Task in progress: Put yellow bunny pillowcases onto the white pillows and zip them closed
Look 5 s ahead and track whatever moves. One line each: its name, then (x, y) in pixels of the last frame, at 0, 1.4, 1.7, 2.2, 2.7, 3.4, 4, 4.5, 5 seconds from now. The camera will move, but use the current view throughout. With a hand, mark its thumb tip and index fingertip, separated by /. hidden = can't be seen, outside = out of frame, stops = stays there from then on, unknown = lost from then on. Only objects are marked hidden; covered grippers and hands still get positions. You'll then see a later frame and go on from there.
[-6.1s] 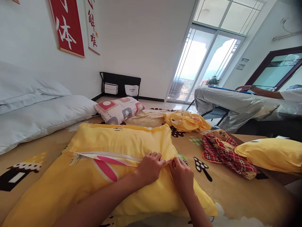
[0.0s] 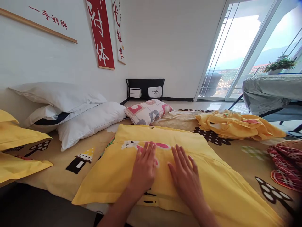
left hand: (151, 160)/(153, 146) (96, 180)/(95, 168) (108, 172)/(107, 157) (135, 168)/(135, 155) (105, 179)/(100, 165) (161, 172)/(163, 157) (103, 178)/(99, 165) (113, 140)/(113, 134) (117, 144)/(116, 141)
right hand: (175, 166)/(177, 150) (192, 167)/(202, 148) (148, 168)/(152, 152) (195, 180)/(199, 164) (240, 198)/(254, 181) (162, 175)/(161, 159) (247, 222)/(234, 208) (220, 156)/(219, 146) (221, 172)/(217, 165)

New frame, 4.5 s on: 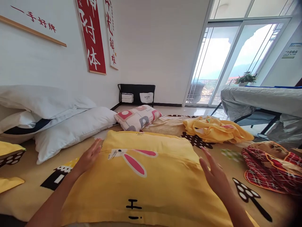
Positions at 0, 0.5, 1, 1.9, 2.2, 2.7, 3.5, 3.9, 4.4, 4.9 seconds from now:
pillow in yellow bunny pillowcase: (149, 172) (149, 172) (148, 169) (157, 178) (156, 182) (165, 159) (166, 165) stops
left hand: (100, 149)/(101, 142) (104, 153)/(104, 149) (103, 147)/(103, 152) unknown
right hand: (201, 161)/(201, 151) (204, 176)/(202, 169) (215, 176)/(216, 181) (214, 156)/(218, 166) unknown

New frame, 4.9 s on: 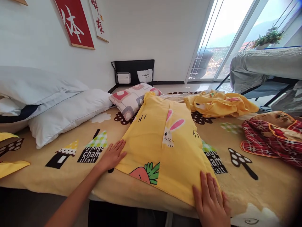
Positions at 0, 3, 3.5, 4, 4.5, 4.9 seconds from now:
pillow in yellow bunny pillowcase: (163, 139) (214, 148) (157, 122) (147, 144) stops
left hand: (126, 153)/(125, 141) (143, 114)/(145, 114) (81, 125)/(85, 119) (71, 175)/(69, 173) (134, 132)/(138, 121) (112, 159)/(110, 145)

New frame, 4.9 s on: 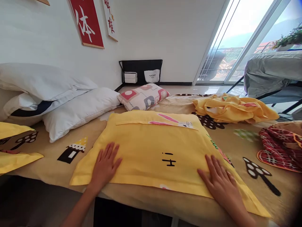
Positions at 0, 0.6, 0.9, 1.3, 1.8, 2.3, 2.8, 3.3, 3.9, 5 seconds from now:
pillow in yellow bunny pillowcase: (155, 148) (155, 148) (155, 148) (155, 148) (155, 148) (155, 148) (155, 148) (155, 148) (155, 148) (159, 167)
left hand: (120, 158)/(118, 144) (96, 170)/(93, 157) (91, 176)/(89, 162) (89, 167)/(92, 160) (157, 123)/(155, 118) (124, 126)/(120, 122) (124, 114)/(125, 107) (149, 120)/(146, 116) (114, 122)/(110, 122) (87, 158)/(92, 154)
right hand: (202, 172)/(201, 159) (180, 153)/(185, 136) (186, 165)/(192, 150) (231, 190)/(219, 178) (154, 129)/(153, 123) (192, 135)/(195, 130) (195, 120)/(195, 113) (161, 123)/(163, 119) (194, 125)/(198, 124) (255, 182)/(245, 177)

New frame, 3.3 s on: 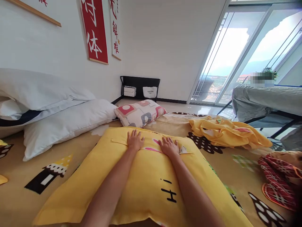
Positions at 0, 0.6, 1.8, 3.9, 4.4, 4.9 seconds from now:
pillow in yellow bunny pillowcase: (149, 170) (149, 170) (156, 208) (154, 201) stops
left hand: (146, 140)/(143, 134) (107, 139)/(103, 138) (65, 190)/(72, 183) (66, 200)/(74, 186) (135, 197)/(137, 174) (113, 161)/(119, 150)
right hand: (158, 143)/(160, 139) (192, 148)/(197, 148) outside/(259, 226) unknown

